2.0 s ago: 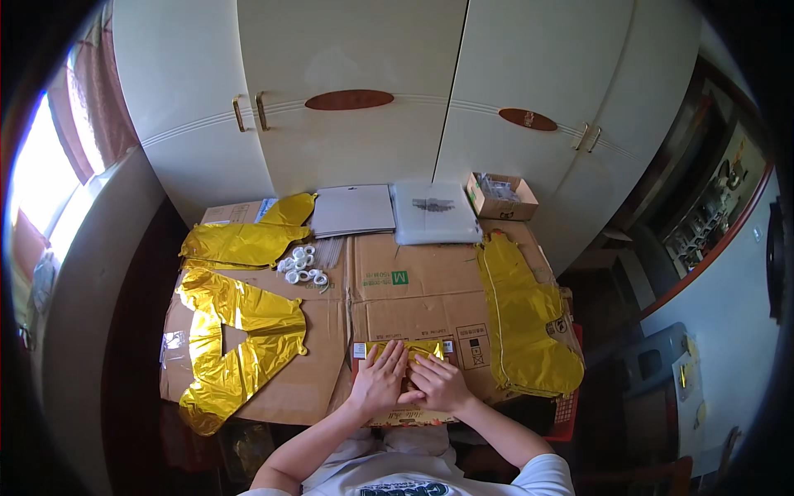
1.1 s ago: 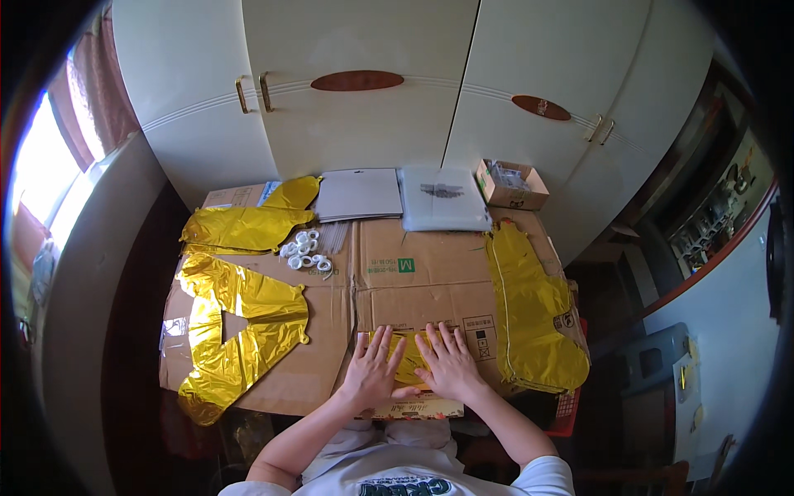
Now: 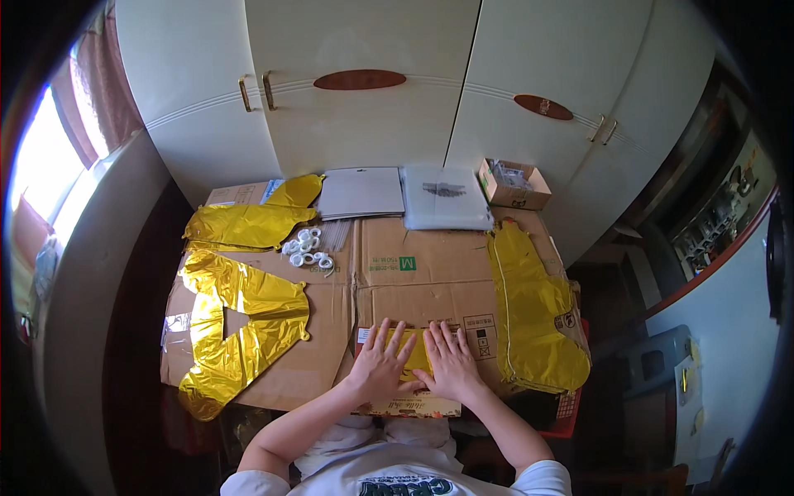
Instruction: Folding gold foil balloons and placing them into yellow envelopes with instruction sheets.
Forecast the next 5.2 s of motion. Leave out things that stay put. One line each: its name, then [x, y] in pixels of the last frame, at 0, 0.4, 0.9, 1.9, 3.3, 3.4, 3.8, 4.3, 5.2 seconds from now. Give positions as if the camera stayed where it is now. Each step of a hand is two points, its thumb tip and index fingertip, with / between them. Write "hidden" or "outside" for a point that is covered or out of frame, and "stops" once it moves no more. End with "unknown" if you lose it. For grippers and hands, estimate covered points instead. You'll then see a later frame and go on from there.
folded gold foil balloon: [416, 357] [417, 351] [421, 354] [415, 366] [407, 364] [404, 361] [410, 363] [411, 375] [409, 343]
printed FALL insert card: [407, 398] [407, 398] [407, 398] [461, 430] [512, 319] stops
left hand: [422, 382]/[412, 333] [415, 383]/[409, 333] [418, 362]/[422, 328] [417, 367]/[437, 347] [394, 356]/[401, 323] [366, 327]/[366, 290] [401, 388]/[401, 345] [395, 411]/[399, 357] [373, 340]/[382, 337]
right hand: [414, 373]/[430, 329] [416, 372]/[438, 328] [419, 373]/[437, 331] [488, 451]/[475, 446] [425, 362]/[437, 325] [425, 361]/[436, 325] [424, 362]/[436, 325] [432, 414]/[423, 363] [438, 346]/[437, 353]

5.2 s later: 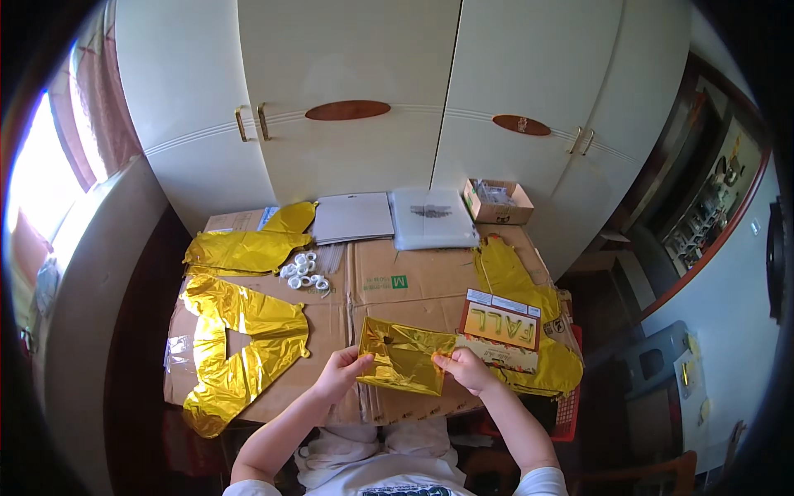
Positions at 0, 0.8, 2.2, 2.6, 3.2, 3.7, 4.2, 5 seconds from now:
folded gold foil balloon: [404, 357] [454, 342] [454, 366] [467, 354] [406, 379] [386, 382] stops
grey backing card with hang slot: [352, 216] [352, 216] [354, 216] [357, 258] [383, 384] [391, 387] stops
left hand: [370, 355]/[378, 352] [413, 351]/[418, 351] [354, 240]/[353, 241] [352, 265]/[357, 262] [340, 381]/[347, 375] [359, 371]/[360, 363] [360, 374]/[361, 366] [377, 395]/[370, 364]
right hand: [433, 359]/[432, 367] [482, 350]/[474, 350] [484, 372]/[476, 372] [499, 357]/[491, 364] [418, 357]/[417, 360] [390, 360]/[394, 365] [397, 350]/[394, 344] [388, 348]/[385, 343]

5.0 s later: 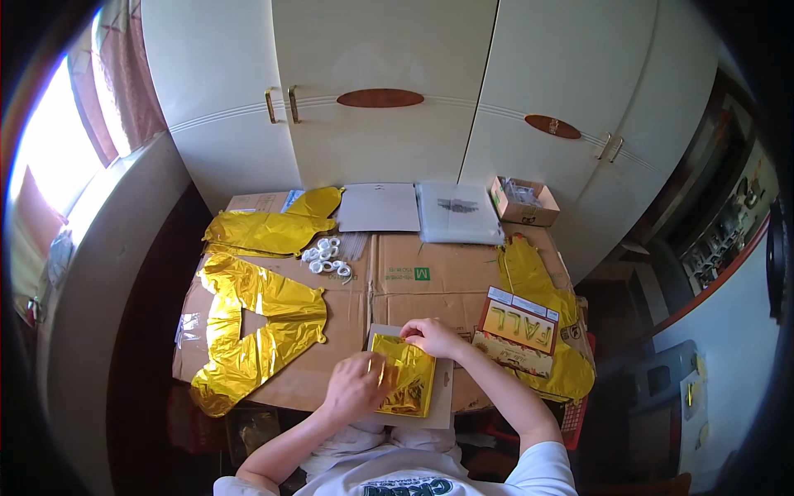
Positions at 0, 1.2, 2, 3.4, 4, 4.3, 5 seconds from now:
folded gold foil balloon: [403, 376] [402, 377] [405, 378] [400, 389] [398, 385] [385, 362] [383, 384]
grey backing card with hang slot: [409, 377] [409, 377] [409, 377] [408, 389] [406, 381] [392, 356] [389, 374]
left hand: [390, 386]/[386, 354] [413, 412]/[428, 380] [407, 401]/[411, 353] [355, 429]/[361, 429] [378, 420]/[389, 416] [373, 405]/[386, 400] [355, 395]/[381, 380]
right hand: [405, 339]/[402, 334] [425, 374]/[422, 355] [418, 396]/[426, 352] [427, 420]/[426, 358] [432, 414]/[430, 352] [456, 388]/[466, 358] [435, 397]/[428, 386]

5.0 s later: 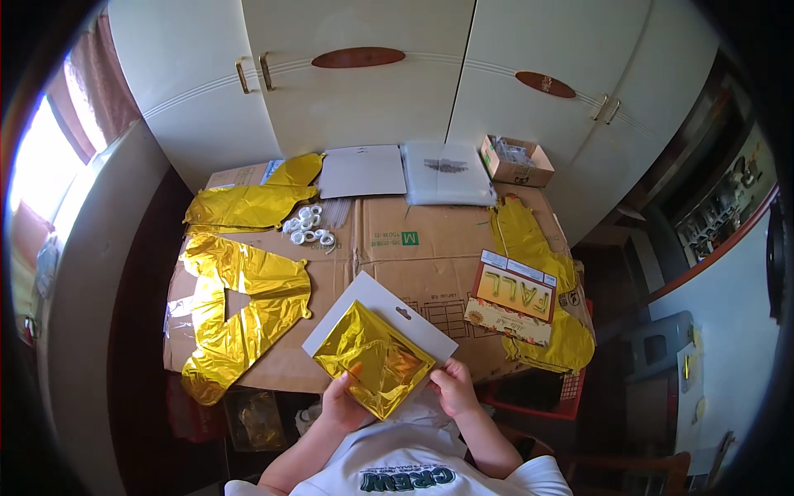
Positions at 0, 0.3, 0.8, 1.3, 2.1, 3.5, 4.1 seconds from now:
folded gold foil balloon: [373, 360] [378, 361] [387, 347] [391, 348] stops
left hand: [344, 373]/[371, 355] [358, 364]/[369, 352] [345, 412]/[350, 395] [407, 362]/[403, 316] [406, 365]/[399, 316] unknown
right hand: [429, 371]/[421, 359] [433, 359]/[448, 330] [438, 358]/[440, 340] [424, 352]/[425, 332] [447, 340]/[439, 324] [438, 370]/[430, 356] [449, 358]/[437, 344]

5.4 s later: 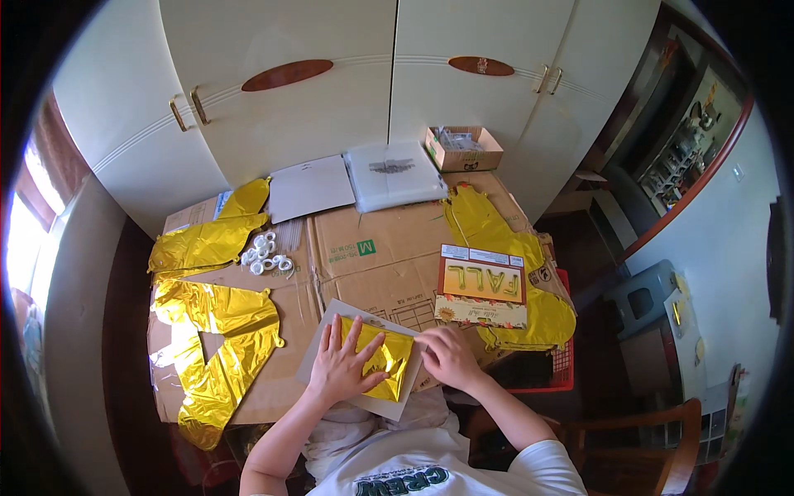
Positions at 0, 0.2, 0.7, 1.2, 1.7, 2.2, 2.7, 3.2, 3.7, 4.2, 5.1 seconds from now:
folded gold foil balloon: [375, 360] [374, 358] [374, 359] [375, 360] [374, 359] [373, 359] [374, 358] [368, 363] [364, 365] [356, 385] [343, 394]
grey backing card with hang slot: [362, 360] [362, 360] [362, 360] [362, 360] [362, 360] [362, 360] [362, 360] [362, 360] [362, 360] [358, 379] [346, 385]
right hand: [423, 354]/[418, 340] [418, 345]/[414, 334] [409, 346]/[407, 333] [408, 345]/[412, 332] [415, 347]/[426, 334] [422, 367]/[404, 349] [417, 364]/[410, 339] [415, 357]/[411, 327] [379, 362]/[375, 325] [375, 382]/[368, 346] [396, 196]/[395, 193]

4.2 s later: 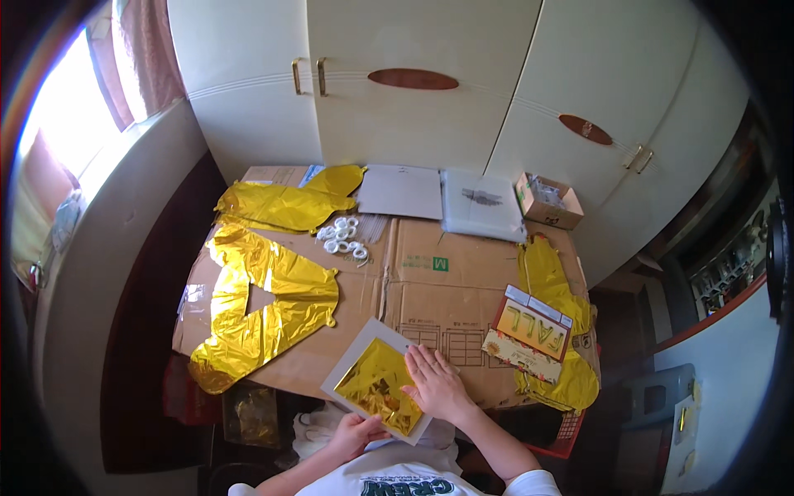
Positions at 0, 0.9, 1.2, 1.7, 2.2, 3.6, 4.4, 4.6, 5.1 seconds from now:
folded gold foil balloon: [383, 386] [368, 389] [365, 386] [360, 380] [357, 381] [349, 378] [336, 381] [358, 387] [375, 392]
grey backing card with hang slot: [385, 381] [372, 382] [369, 378] [364, 372] [361, 373] [350, 371] [337, 374] [360, 378] [375, 386]
clear plastic bag with printed text: [481, 203] [477, 200] [476, 201] [478, 200] [478, 203] [433, 323] [432, 340] [428, 335] [419, 339]
left hand: [377, 416]/[386, 413] [358, 424]/[361, 415] [354, 413]/[363, 412] [347, 412]/[355, 408] [342, 412]/[350, 408] [347, 408]/[354, 405] [335, 412]/[343, 410] [351, 417]/[361, 414] [366, 421]/[376, 418]
right hand: [403, 389]/[410, 353] [476, 225]/[476, 222] [482, 219]/[483, 219] [484, 207]/[486, 204] [482, 227]/[486, 229] [430, 339]/[428, 328] [419, 351]/[421, 350] [413, 344]/[414, 343] [399, 354]/[399, 353]

